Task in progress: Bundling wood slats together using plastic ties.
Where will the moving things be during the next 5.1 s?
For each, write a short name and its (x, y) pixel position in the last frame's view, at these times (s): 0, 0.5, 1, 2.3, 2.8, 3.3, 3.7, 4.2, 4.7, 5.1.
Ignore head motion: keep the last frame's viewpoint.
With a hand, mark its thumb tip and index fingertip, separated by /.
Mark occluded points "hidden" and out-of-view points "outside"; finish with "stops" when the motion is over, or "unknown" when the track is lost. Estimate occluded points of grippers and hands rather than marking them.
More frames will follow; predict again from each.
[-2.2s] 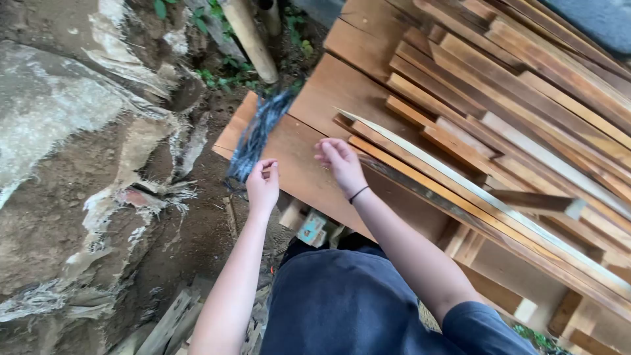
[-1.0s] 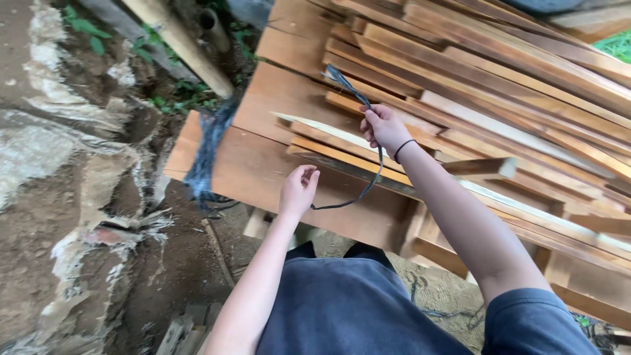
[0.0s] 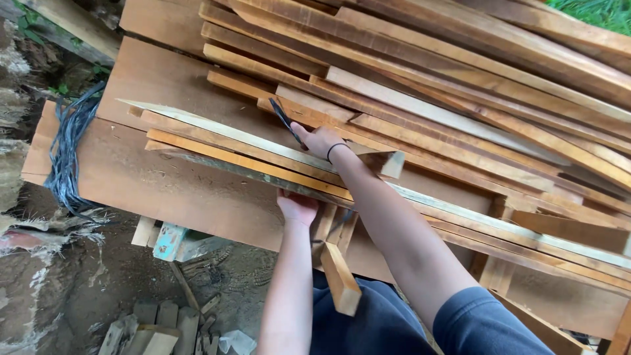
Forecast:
single dark plastic tie: (301, 140) (354, 228) (339, 207) (323, 155) (313, 176) stops
left hand: (273, 182)/(293, 171) (286, 188)/(301, 183) (316, 237)/(311, 237) (304, 216)/(303, 208) (317, 168)/(316, 165) (310, 164)/(298, 163) (311, 166)/(314, 174) (319, 179)/(316, 166) (320, 179)/(317, 176) (315, 178)/(313, 175)
right hand: (293, 125)/(301, 149) (305, 145)/(328, 147) (335, 177)/(323, 171) (329, 159)/(328, 154) (313, 183)/(321, 182) (314, 175)/(320, 178) (320, 174)/(319, 176) (320, 163)/(322, 173) (320, 158)/(322, 163) (322, 180)/(315, 169)

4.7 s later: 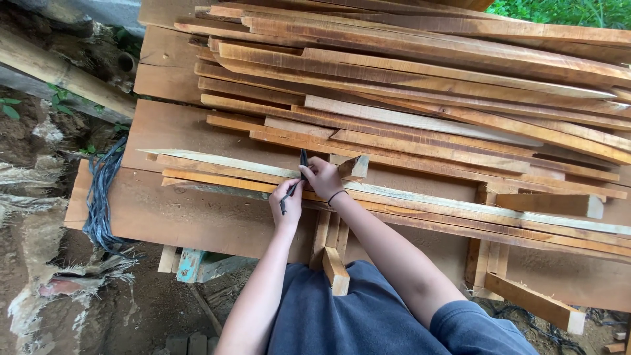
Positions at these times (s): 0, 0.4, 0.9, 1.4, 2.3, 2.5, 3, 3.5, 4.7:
left hand: (304, 182)/(301, 180) (302, 183)/(300, 181) (308, 182)/(303, 178) (309, 179)/(306, 183) (306, 194)/(301, 187) (304, 197)/(303, 198) (300, 180)/(302, 184) (307, 157)/(303, 157) (304, 175)/(304, 172)
right hand: (302, 165)/(306, 169) (306, 184)/(299, 175) (310, 179)/(308, 177) (314, 191)/(317, 184) (316, 173)/(311, 170) (314, 156)/(311, 159) (308, 168)/(306, 164) (303, 173)/(308, 178) (306, 166)/(307, 167)

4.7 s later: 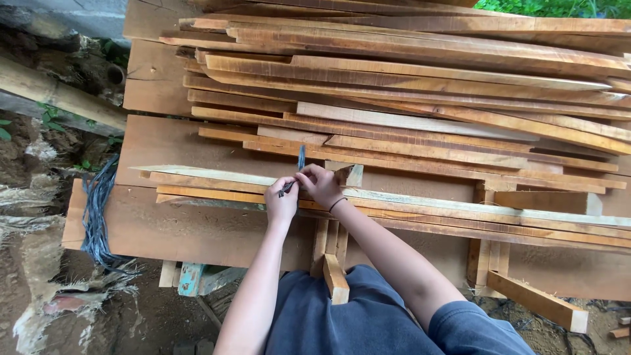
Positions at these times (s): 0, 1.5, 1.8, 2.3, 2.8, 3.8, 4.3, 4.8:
left hand: (297, 183)/(297, 180) (294, 180)/(294, 178) (290, 172)/(295, 178) (295, 159)/(304, 170) (304, 150)/(308, 161) (295, 148)/(297, 149) (296, 188)/(301, 204) (291, 193)/(297, 210)
right hand: (299, 174)/(300, 176) (302, 180)/(302, 180) (303, 179)/(309, 183) (308, 179)/(305, 189) (318, 193)/(319, 195) (300, 186)/(305, 199) (301, 157)/(300, 172) (301, 156)/(295, 167)

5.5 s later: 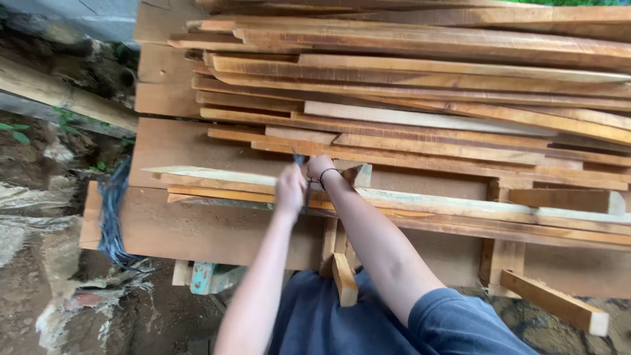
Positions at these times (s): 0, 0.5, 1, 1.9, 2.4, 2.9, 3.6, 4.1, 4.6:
left hand: (296, 167)/(303, 185) (302, 157)/(308, 173) (312, 212)/(309, 228) (300, 190)/(299, 194) (310, 185)/(310, 196) (313, 199)/(309, 201) (311, 201)/(313, 191) (313, 202)/(314, 191) (292, 168)/(294, 172)
right hand: (307, 177)/(315, 167) (306, 175)/(310, 174) (308, 167)/(303, 179) (308, 161)/(303, 174) (308, 167)/(308, 171) (308, 161)/(301, 174) (306, 170)/(323, 157) (307, 176)/(305, 183) (305, 174)/(309, 170)

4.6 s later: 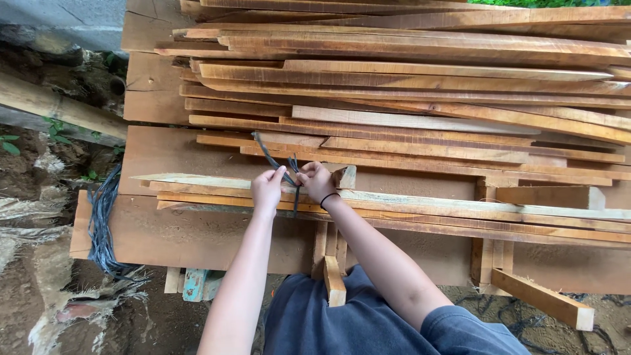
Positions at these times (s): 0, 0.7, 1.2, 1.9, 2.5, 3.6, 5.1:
left hand: (284, 169)/(286, 174) (289, 185)/(295, 184) (290, 183)/(293, 182) (295, 182)/(293, 181) (295, 185)/(294, 184) (294, 186)/(293, 186) (291, 167)/(293, 171)
right hand: (298, 175)/(301, 171) (298, 175)/(296, 180) (301, 175)/(300, 177) (300, 177)/(303, 174) (303, 181)/(299, 179) (302, 191)/(303, 187) (301, 183)/(301, 184)

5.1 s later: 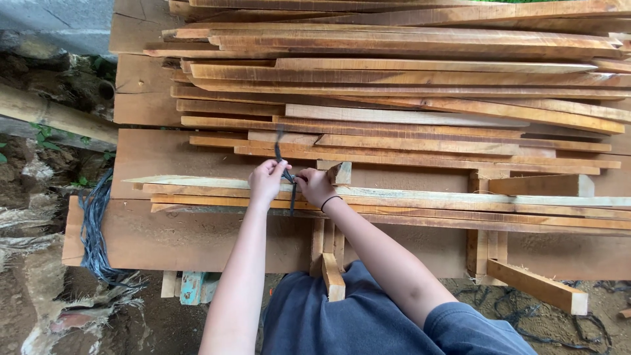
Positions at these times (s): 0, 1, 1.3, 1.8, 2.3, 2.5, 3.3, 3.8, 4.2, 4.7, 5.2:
left hand: (287, 163)/(289, 167) (276, 183)/(286, 191) (278, 150)/(283, 154) (292, 183)/(295, 180) (296, 179)/(293, 179) (295, 180)/(295, 181) (294, 180)/(293, 180) (292, 180)/(290, 182) (293, 180)/(293, 183) (292, 172)/(291, 182) (293, 164)/(290, 177)
right hand: (297, 180)/(297, 180) (296, 167)/(295, 169) (295, 173)/(296, 180) (297, 173)/(298, 179) (299, 173)/(299, 178) (300, 172)/(298, 179) (300, 177)/(297, 174) (300, 177)/(301, 169) (295, 183)/(296, 175) (298, 181)/(304, 182) (300, 189)/(305, 188)

